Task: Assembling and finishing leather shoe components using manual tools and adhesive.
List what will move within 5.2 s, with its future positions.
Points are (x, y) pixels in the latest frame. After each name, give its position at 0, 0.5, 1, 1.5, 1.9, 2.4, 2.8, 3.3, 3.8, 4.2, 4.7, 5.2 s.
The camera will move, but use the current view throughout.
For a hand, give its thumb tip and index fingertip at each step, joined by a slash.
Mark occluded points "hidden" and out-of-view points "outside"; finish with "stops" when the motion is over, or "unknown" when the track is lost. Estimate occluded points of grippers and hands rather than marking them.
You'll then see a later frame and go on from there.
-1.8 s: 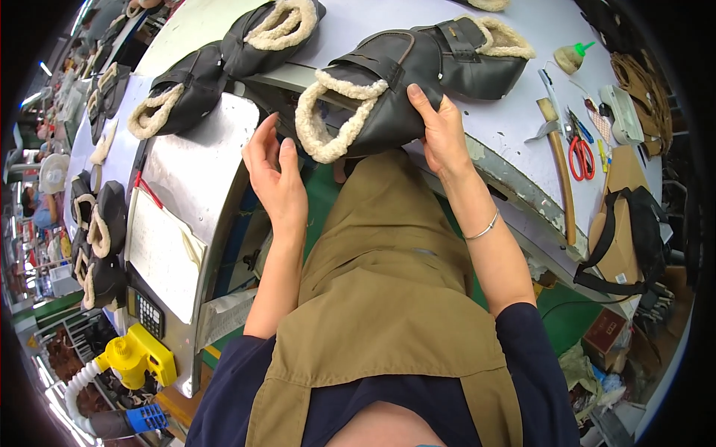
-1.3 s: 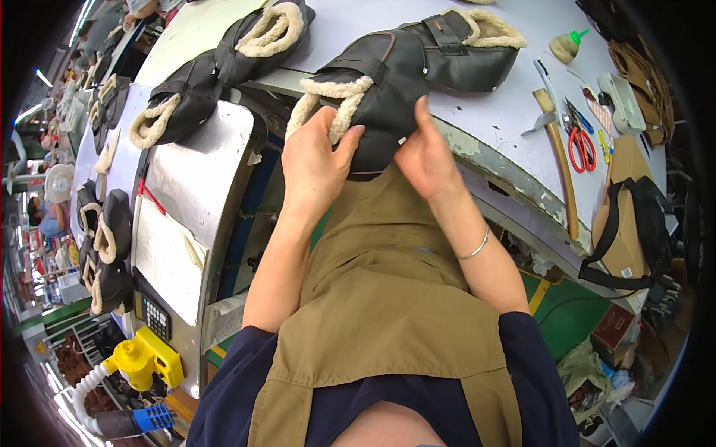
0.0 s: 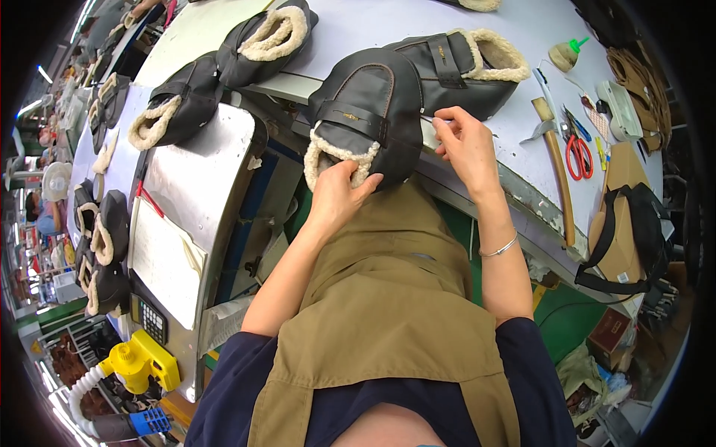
black leather shoe upper with fleece collar: (364, 115) (365, 118) (383, 140) (385, 139) (377, 141) (376, 141) (384, 138) (388, 149) (385, 139) (382, 140) (389, 141) (384, 144)
black leather shoe upper with fleece collar: (464, 69) (454, 74) (448, 70) stops
wooden-handled hammer: (558, 173) (558, 173) (558, 173) (558, 173) (558, 173) (558, 173) (558, 173) (558, 173) (558, 173) (558, 173) (580, 137) (377, 107)
left hand: (378, 179)/(353, 183) (369, 155)/(365, 158) (424, 177)/(435, 174) (345, 116)/(342, 122) (334, 112)/(342, 113) (330, 108)/(341, 105) (348, 107)/(338, 103) (377, 114)/(364, 107) (370, 108)/(352, 104) (350, 100)/(335, 106) (355, 97)/(333, 101) (351, 95)/(331, 100)
right hand: (436, 121)/(436, 120) (501, 84)/(504, 59) (411, 136)/(405, 109) (396, 140)/(389, 104) (392, 140)/(378, 106) (392, 118)/(383, 99) (380, 62)/(390, 76) (378, 66)/(387, 80) (378, 66)/(385, 79) (485, 82)/(488, 72) (577, 131)/(572, 137) (388, 105)/(384, 90)

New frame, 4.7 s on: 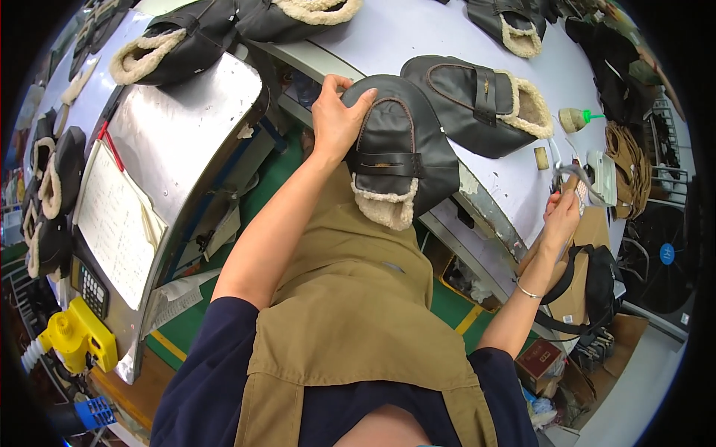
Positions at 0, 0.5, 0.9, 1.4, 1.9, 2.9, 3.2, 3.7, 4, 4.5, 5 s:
black leather shoe upper with fleece collar: (394, 148) (388, 148) (388, 149) (386, 142) (383, 128) (382, 124) (381, 124) (383, 123) (382, 125) (379, 123) (386, 122)
wooden-handled hammer: (567, 196) (422, 119) (427, 117) (429, 116) (430, 114) (447, 104) (442, 109) (437, 106) (430, 107) (432, 125) (472, 138)
left hand: (375, 93)/(348, 89) (371, 89)/(347, 87) (371, 88)/(347, 86) (376, 85)/(349, 84) (392, 66)/(369, 56) (389, 67)/(368, 56) (388, 66)/(364, 57) stops
right hand: (564, 188)/(557, 190) (419, 117)/(416, 99) (425, 109)/(424, 90) (424, 110)/(423, 92) (425, 106)/(426, 92) (439, 95)/(437, 85) (430, 102)/(429, 90) (432, 91)/(429, 82) (425, 95)/(423, 85) (430, 112)/(429, 101) (466, 136)/(464, 123)

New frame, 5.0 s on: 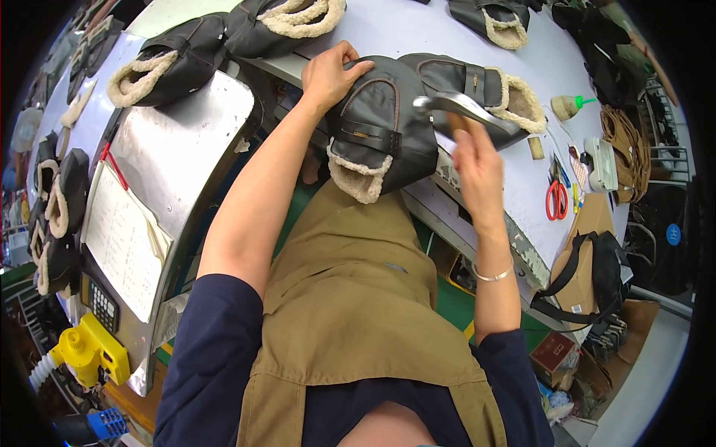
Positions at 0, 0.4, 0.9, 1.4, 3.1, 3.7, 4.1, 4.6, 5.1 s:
black leather shoe upper with fleece collar: (378, 125) (370, 123) (371, 150) (373, 154) (342, 83) (343, 84) stops
black leather shoe upper with fleece collar: (477, 94) (477, 94) (477, 94) (477, 94) (449, 147) (444, 148) stops
wooden-handled hammer: (463, 134) (530, 217) stops
light blue toothbrush: (555, 145) (555, 145) (555, 145) (555, 145) (555, 145) (537, 99) (459, 100) (459, 104) (465, 101)
left hand: (373, 65)/(351, 61) (341, 73)/(326, 74) (347, 100)/(351, 102) (372, 116)/(372, 109) (416, 130)/(415, 122) (425, 146)/(422, 129) stops
right hand: (456, 133)/(454, 120) (531, 191)/(539, 180) (387, 86)/(391, 101) (381, 92)/(382, 103) (558, 153)/(557, 148) (543, 104)/(540, 110) (450, 98)/(465, 92) (448, 105)/(468, 97) (463, 94)/(483, 90)

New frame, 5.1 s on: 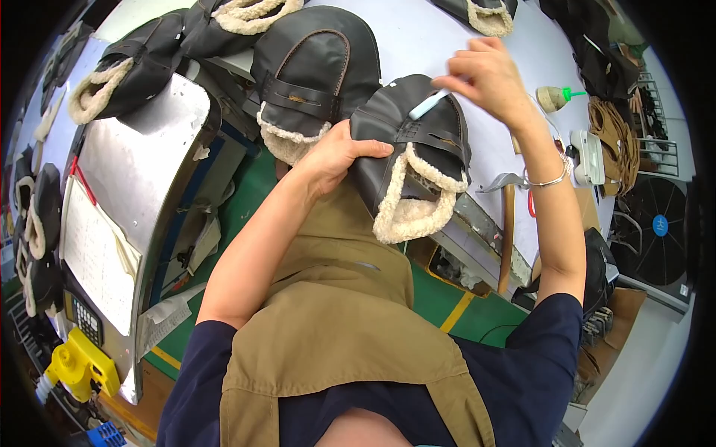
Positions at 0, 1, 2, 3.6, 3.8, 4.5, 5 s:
black leather shoe upper with fleece collar: (311, 80) (305, 78) (304, 109) stops
black leather shoe upper with fleece collar: (412, 154) (404, 157) (403, 164) (411, 175) stops
wooden-handled hammer: (509, 221) (509, 221) (509, 221) (476, 165) (466, 164) (477, 175) (466, 189)
light blue toothbrush: (439, 96) (517, 126) stops
left hand: (391, 149)/(393, 129) (359, 129)/(374, 123) (409, 183)/(422, 154) (398, 138)/(421, 103) (398, 138)/(419, 103) (396, 136)/(422, 102) (396, 132)/(423, 109)
right hand: (437, 87)/(461, 83) (471, 120)/(466, 123) (440, 141)/(449, 130) (452, 141)/(447, 136) (454, 136)/(448, 129) (457, 149)/(454, 146) (449, 165)/(446, 161)

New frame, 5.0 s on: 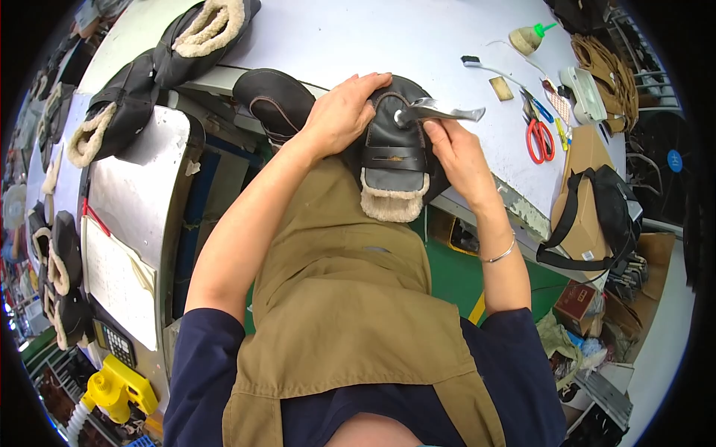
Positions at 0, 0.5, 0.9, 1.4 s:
wooden-handled hammer: (445, 141) (467, 144) (434, 143) (445, 124)
right hand: (425, 122)/(425, 121) (446, 125)/(444, 127) (411, 129)/(412, 125) (425, 99)/(425, 100)

